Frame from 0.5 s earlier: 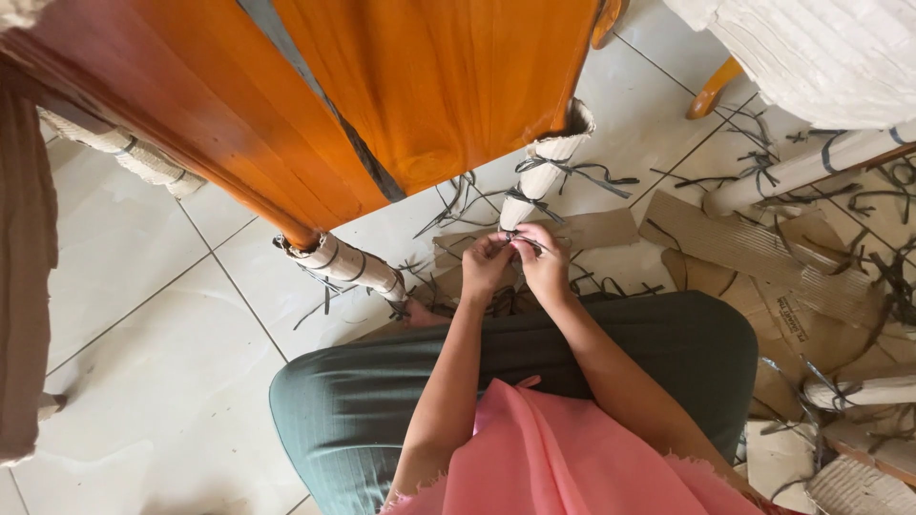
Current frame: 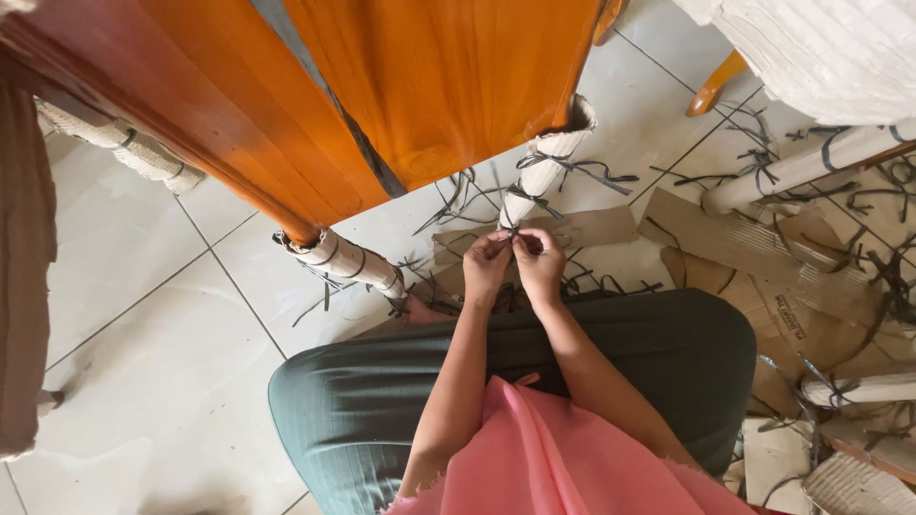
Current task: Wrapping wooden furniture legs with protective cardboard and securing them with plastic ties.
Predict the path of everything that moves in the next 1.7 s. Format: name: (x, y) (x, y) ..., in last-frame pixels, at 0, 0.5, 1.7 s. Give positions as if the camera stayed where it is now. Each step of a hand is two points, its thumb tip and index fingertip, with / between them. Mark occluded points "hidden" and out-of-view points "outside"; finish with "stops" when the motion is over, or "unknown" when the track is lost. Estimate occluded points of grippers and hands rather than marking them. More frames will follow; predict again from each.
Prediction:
left hand: (510, 246)/(510, 232) (507, 246)/(508, 232) (477, 270)/(475, 252)
right hand: (516, 238)/(520, 230) (501, 231)/(506, 240) (549, 255)/(569, 239)

